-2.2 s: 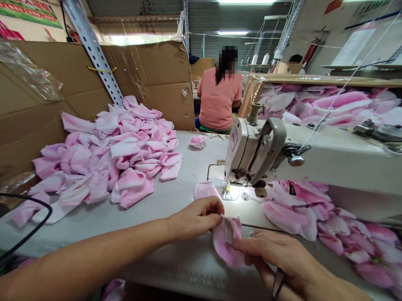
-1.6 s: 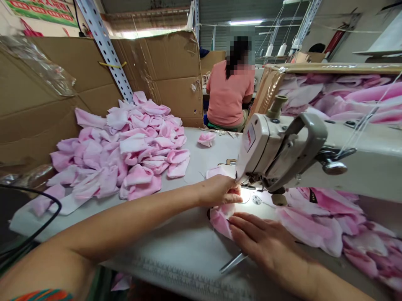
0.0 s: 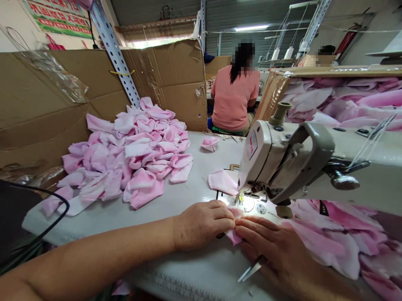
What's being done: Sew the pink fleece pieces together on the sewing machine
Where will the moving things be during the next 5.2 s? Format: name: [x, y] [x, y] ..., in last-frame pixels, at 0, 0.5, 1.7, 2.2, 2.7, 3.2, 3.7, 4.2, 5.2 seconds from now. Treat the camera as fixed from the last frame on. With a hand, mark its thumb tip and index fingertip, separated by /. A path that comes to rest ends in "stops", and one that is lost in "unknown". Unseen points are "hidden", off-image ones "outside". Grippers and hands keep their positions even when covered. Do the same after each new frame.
metal tweezers: [251, 271] [247, 269] [249, 247] [254, 245] [255, 247] [250, 248] [241, 253] [246, 252] [241, 249]
pink fleece piece: [234, 227] [229, 228] [234, 243] [235, 244] [237, 245] [238, 242] [251, 223] [232, 218] [234, 215]
pale pink fleece piece: [223, 182] [226, 180] [250, 232] [245, 227] [247, 234] [245, 232] [252, 222] [227, 201] hidden
left hand: [232, 229]/[239, 233] [212, 185]/[220, 186] [240, 227]/[246, 221] [241, 225]/[246, 213] [235, 229]/[247, 223] [235, 225]/[243, 231] [251, 244]/[250, 242] [232, 216]/[221, 214] [243, 234]/[240, 234]
right hand: [250, 246]/[232, 232] [245, 246]/[233, 234] [249, 238]/[246, 231] [248, 237]/[252, 238] [255, 240]/[249, 239] [253, 239]/[242, 232] [245, 241]/[238, 234] [247, 231]/[237, 227] [246, 235]/[241, 234]

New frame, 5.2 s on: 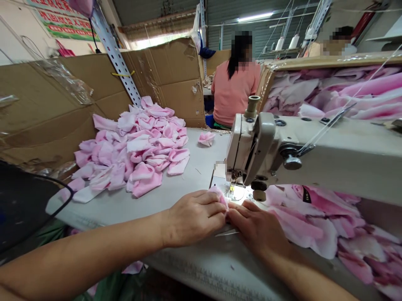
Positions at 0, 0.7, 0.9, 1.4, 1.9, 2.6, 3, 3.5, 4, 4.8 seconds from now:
metal tweezers: [227, 232] [229, 221] [228, 216] [231, 227] [229, 229] [225, 226] [225, 226] [239, 202] stops
pink fleece piece: [222, 203] [223, 192] stops
left hand: [225, 218]/[224, 218] [222, 202]/[222, 201] [223, 200]/[222, 202] [218, 207]/[226, 205] [219, 206]/[230, 202] [223, 202]/[219, 204] [222, 206]/[224, 205] [223, 204]/[227, 203] [221, 204]/[226, 202] [222, 206]/[227, 207]
right hand: [233, 221]/[228, 220] [244, 221]/[232, 216] [242, 216]/[229, 213] [245, 223]/[227, 208] [242, 224]/[227, 207] [240, 220]/[226, 207] [242, 222]/[226, 207] [250, 208]/[245, 211] [244, 201]/[252, 209] [249, 204]/[252, 210]

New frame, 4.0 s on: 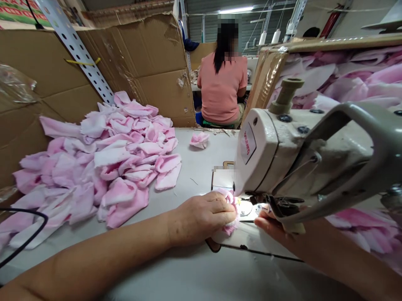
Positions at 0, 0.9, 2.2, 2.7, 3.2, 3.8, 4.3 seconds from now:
left hand: [231, 228]/[236, 223] [232, 230]/[237, 228] [233, 218]/[233, 221] [232, 217]/[232, 221] [234, 218]/[235, 219] [235, 219]/[234, 222] [242, 223]/[238, 220]

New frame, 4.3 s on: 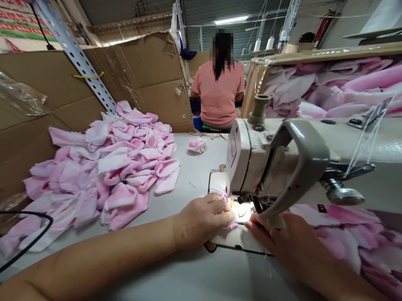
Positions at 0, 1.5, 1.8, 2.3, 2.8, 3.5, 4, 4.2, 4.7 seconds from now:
metal tweezers: hidden hidden hidden [308, 222] outside outside [283, 266] [266, 269] [261, 267]
pink fleece piece: [227, 209] [223, 190] [223, 187] [222, 186] [226, 191] [221, 199] stops
small pink fleece piece: hidden hidden hidden hidden [383, 271] outside [252, 272] [238, 258] [241, 260]
left hand: [236, 224]/[232, 222] [230, 212]/[229, 219] [233, 218]/[232, 218] [233, 215]/[239, 211] [230, 205]/[231, 208] [316, 297]/[323, 287] [265, 269]/[255, 257] [247, 254]/[243, 245] [244, 267]/[248, 256]
right hand: [253, 221]/[259, 234] [252, 214]/[247, 218] [251, 211]/[246, 218] [331, 232]/[332, 238] outside outside [293, 282]/[281, 265] [286, 294]/[272, 278] [269, 280]/[262, 279]

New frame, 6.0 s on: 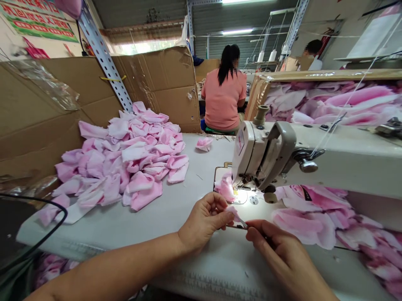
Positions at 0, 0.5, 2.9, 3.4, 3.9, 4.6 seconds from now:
metal tweezers: [245, 226] [243, 228] [252, 227] [252, 228] [258, 230] [246, 202]
small pink fleece piece: [233, 215] [235, 215] [237, 196] [236, 195] [237, 195] [234, 198]
left hand: [237, 213]/[227, 209] [238, 214]/[225, 212] [233, 196]/[233, 197] [232, 197]/[234, 198] [234, 205]/[233, 198] [233, 195]/[235, 198]
right hand: [249, 232]/[242, 229] [246, 235]/[245, 245] [241, 205]/[240, 219] [240, 205]/[241, 217] [244, 204]/[245, 217] [262, 209]/[265, 219]

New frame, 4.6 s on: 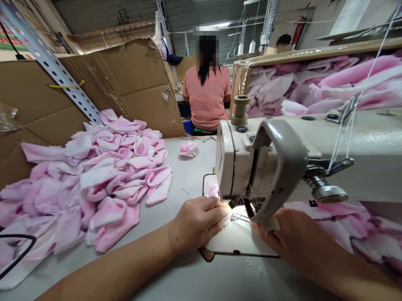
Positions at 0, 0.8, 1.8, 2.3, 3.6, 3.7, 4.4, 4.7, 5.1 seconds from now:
metal tweezers: [242, 218] [241, 220] [240, 212] [240, 221] [251, 216] [252, 214] [231, 222] hidden hidden
small pink fleece piece: [227, 217] [228, 213] [226, 211] [224, 215] hidden hidden [221, 218] [225, 225] [227, 227]
left hand: [224, 218]/[228, 220] [224, 220]/[227, 222] [224, 220]/[219, 228] [220, 213]/[223, 218] [223, 219]/[225, 223] [223, 218]/[222, 223] [216, 212]/[218, 214] [219, 213]/[220, 217] [229, 223]/[223, 232]
right hand: [263, 226]/[267, 239] [256, 236]/[253, 248] [259, 219]/[251, 226] [258, 227]/[252, 224] [256, 229]/[260, 243] [257, 225]/[259, 241] [246, 216]/[256, 235] [246, 229]/[254, 248] [251, 236]/[249, 251]

